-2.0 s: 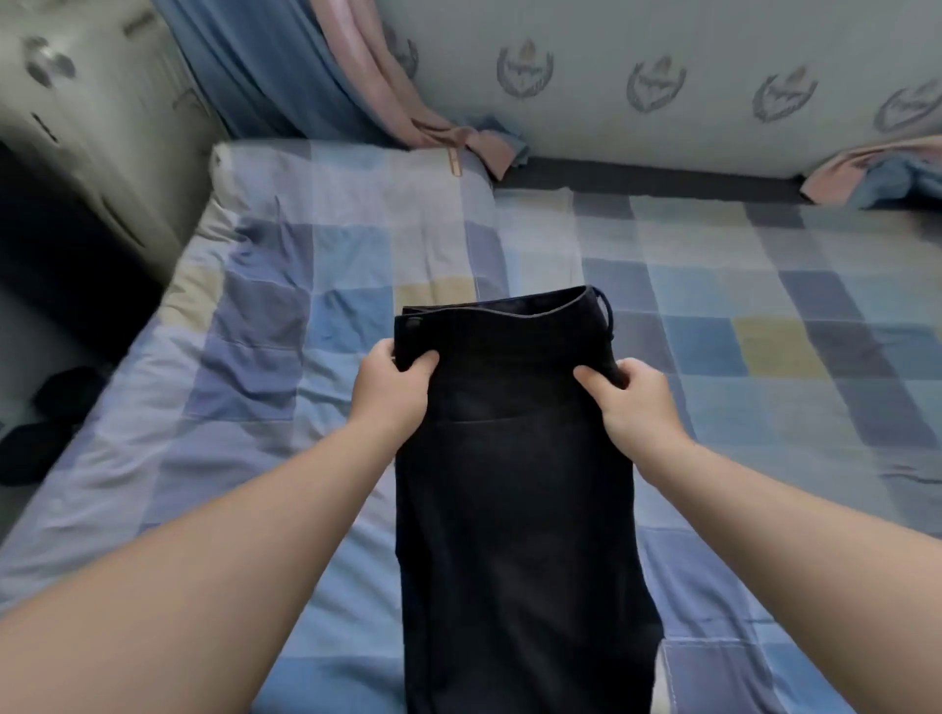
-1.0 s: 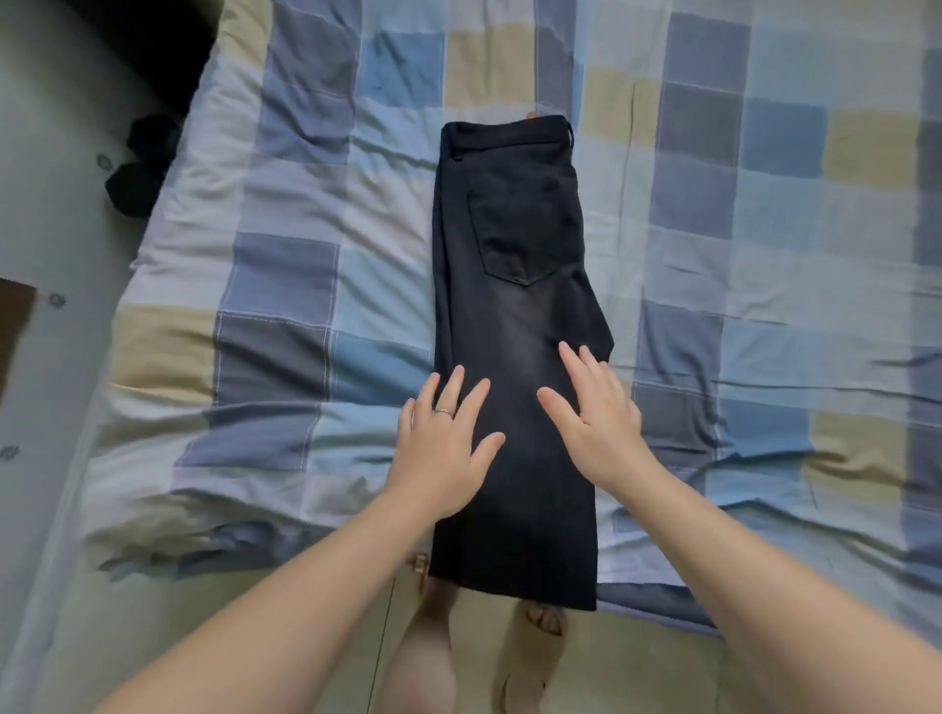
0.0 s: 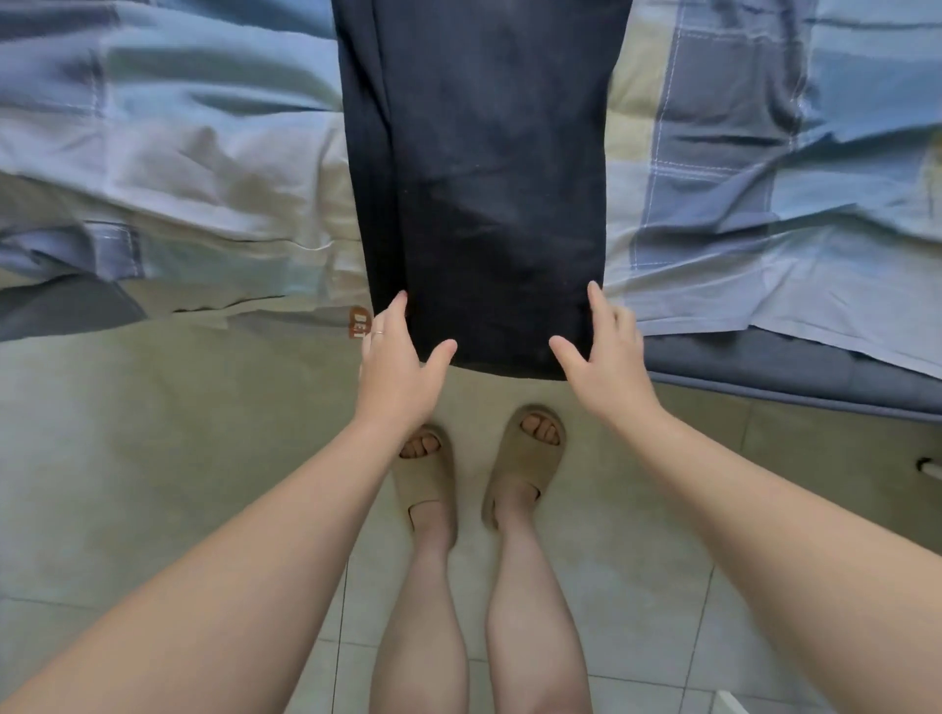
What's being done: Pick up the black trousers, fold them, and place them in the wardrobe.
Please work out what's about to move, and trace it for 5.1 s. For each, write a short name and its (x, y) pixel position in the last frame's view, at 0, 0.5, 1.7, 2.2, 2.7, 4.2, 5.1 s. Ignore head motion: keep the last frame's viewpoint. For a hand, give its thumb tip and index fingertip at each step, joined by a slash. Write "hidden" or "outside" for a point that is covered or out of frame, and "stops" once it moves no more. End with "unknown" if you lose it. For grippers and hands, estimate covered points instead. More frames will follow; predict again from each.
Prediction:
black denim trousers: (483, 177) (472, 215) (408, 266) hidden hidden hidden (473, 12)
left hand: (447, 337)/(401, 291) (387, 322)/(373, 347) (343, 586)/(334, 535) outside unknown
right hand: (556, 337)/(595, 282) (539, 351)/(552, 360) (524, 571)/(529, 535) outside unknown

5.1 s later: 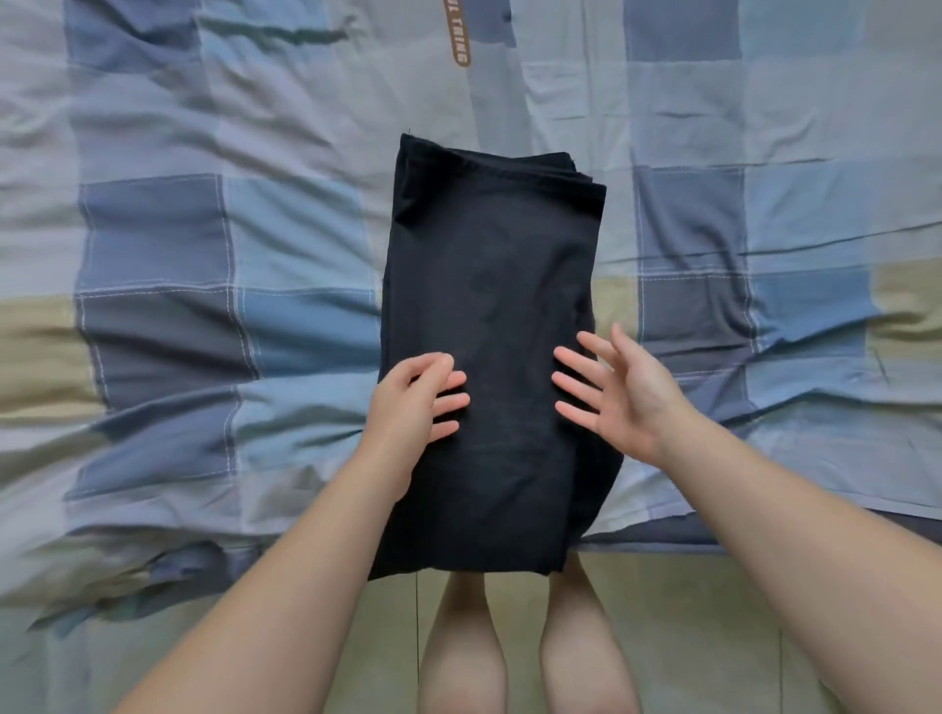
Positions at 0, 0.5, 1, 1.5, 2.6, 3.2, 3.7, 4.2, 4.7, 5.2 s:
black denim trousers: (493, 361) (487, 367) (496, 392) (524, 466) (510, 296) (517, 305) (577, 433) outside outside hidden
left hand: (446, 356)/(448, 358) (402, 524)/(353, 528) (430, 570)/(427, 597) (444, 606)/(432, 610) (505, 321)/(496, 267) (479, 283)/(407, 264) (527, 400)/(467, 376) (567, 686)/(488, 605) outside unknown
right hand: (610, 328)/(577, 336) (570, 514)/(583, 498) (549, 549)/(563, 541) (652, 583)/(646, 566) (544, 335)/(562, 279) (576, 320)/(585, 308) (649, 424)/(640, 439) outside outside unknown

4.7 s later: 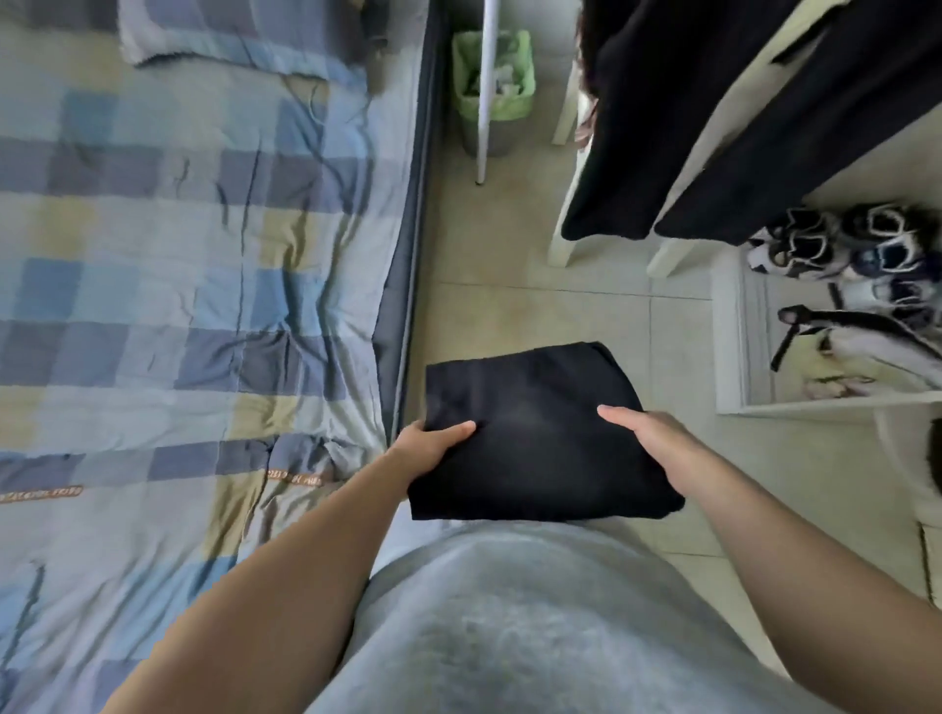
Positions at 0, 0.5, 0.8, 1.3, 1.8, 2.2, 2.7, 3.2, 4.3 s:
black denim trousers: (537, 434) (833, 395) outside outside outside outside outside outside outside
left hand: (477, 423)/(458, 429) (839, 331)/(788, 323) outside outside outside outside outside outside outside
right hand: (595, 407)/(602, 422) outside outside outside outside outside outside outside outside

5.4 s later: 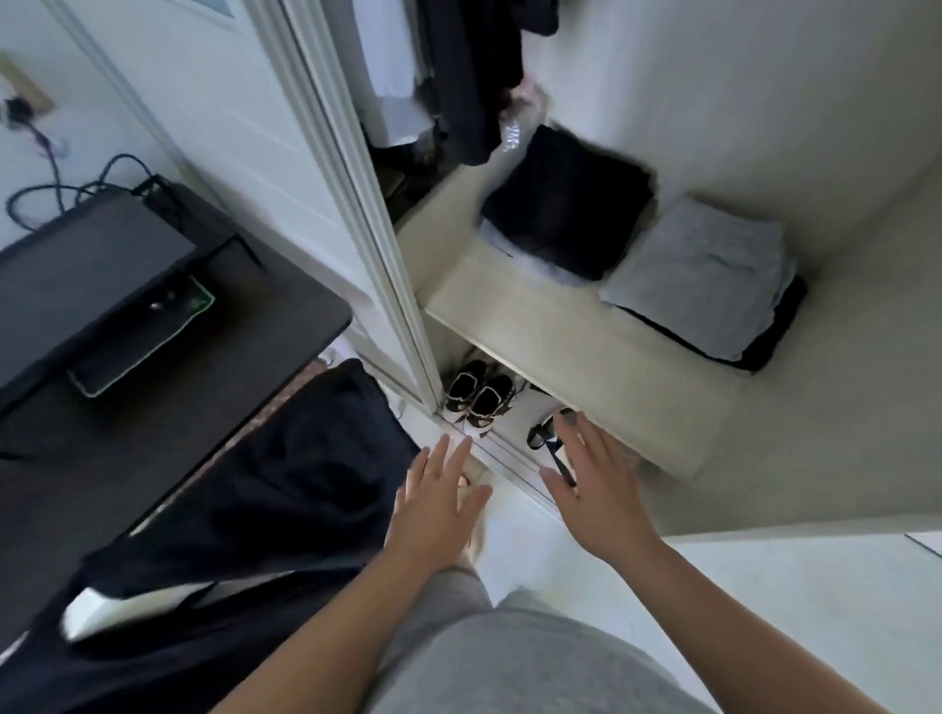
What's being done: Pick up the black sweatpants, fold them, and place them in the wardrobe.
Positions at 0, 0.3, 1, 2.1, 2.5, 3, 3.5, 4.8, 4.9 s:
black drawstring sweatpants: (184, 655) (184, 655) (221, 600) outside outside hidden outside outside outside
left hand: (487, 482)/(467, 434) (343, 585)/(315, 549) outside outside unknown
right hand: (545, 464)/(557, 414) (436, 517)/(435, 452) outside/(176, 635) unknown

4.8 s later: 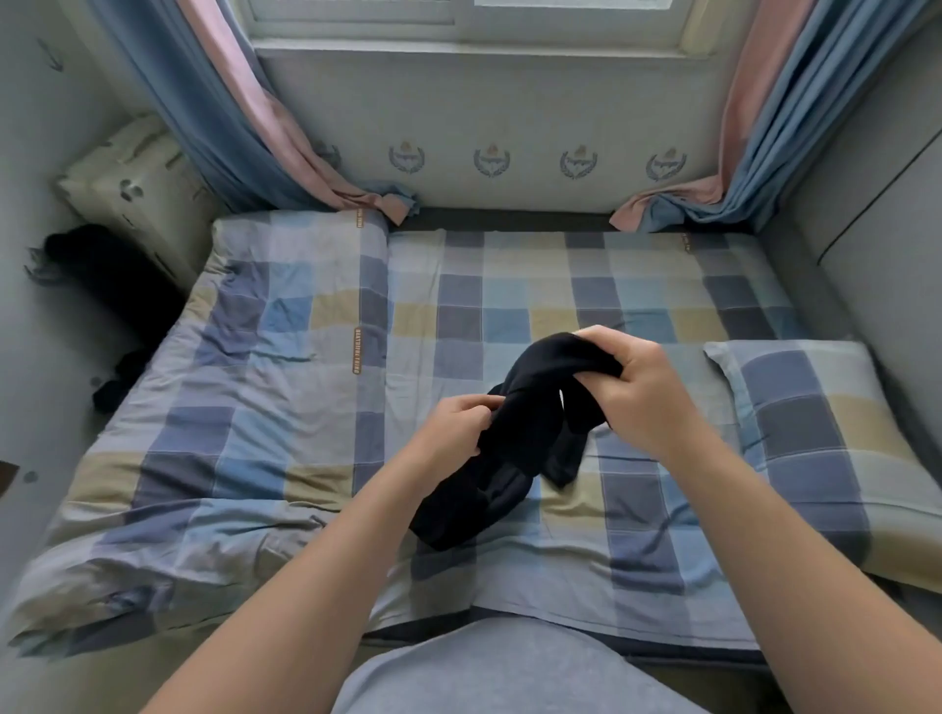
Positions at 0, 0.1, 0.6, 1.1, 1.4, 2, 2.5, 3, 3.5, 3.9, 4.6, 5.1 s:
black drawstring sweatpants: (512, 439) (532, 426) (559, 381) (503, 400) (499, 367) (509, 393) (527, 347) (504, 361) (522, 352) (546, 371) (513, 394) (539, 411)
left hand: (487, 420)/(517, 403) (512, 432)/(533, 434) (537, 384)/(545, 374) (504, 296)/(523, 286) (491, 226)/(507, 212) (517, 311)/(497, 294) (517, 342)/(522, 357) (509, 255)/(518, 261) (482, 227)/(494, 237) (538, 341)/(524, 332) (518, 303)/(521, 314) (510, 292)/(477, 308)
right hand: (579, 372)/(551, 352) (593, 352)/(564, 332) (637, 234)/(634, 204) (565, 308)/(547, 297) (497, 406)/(495, 383) (541, 295)/(531, 300) (562, 228)/(552, 233) (499, 383)/(539, 311) (557, 361)/(552, 374) (569, 272)/(557, 280) (540, 354)/(572, 287) (569, 399)/(571, 388)

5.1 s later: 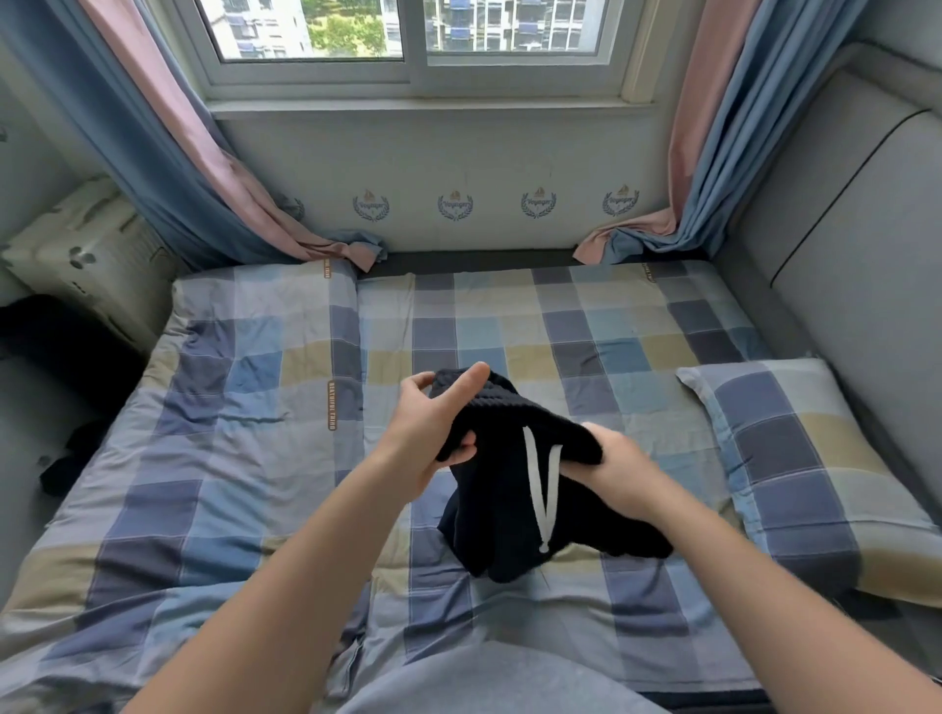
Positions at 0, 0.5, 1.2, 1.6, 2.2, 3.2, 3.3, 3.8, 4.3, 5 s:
black drawstring sweatpants: (527, 483) (549, 472) (528, 503) (518, 481) (505, 305) outside outside outside outside hidden
left hand: (487, 368)/(454, 379) (460, 402)/(460, 422) (376, 475)/(402, 476) (395, 424)/(395, 403) (339, 150)/(325, 167) unknown
right hand: (555, 464)/(556, 452) (653, 407)/(613, 402) (685, 447)/(660, 448) (666, 427)/(655, 403) (724, 150)/(723, 148) unknown

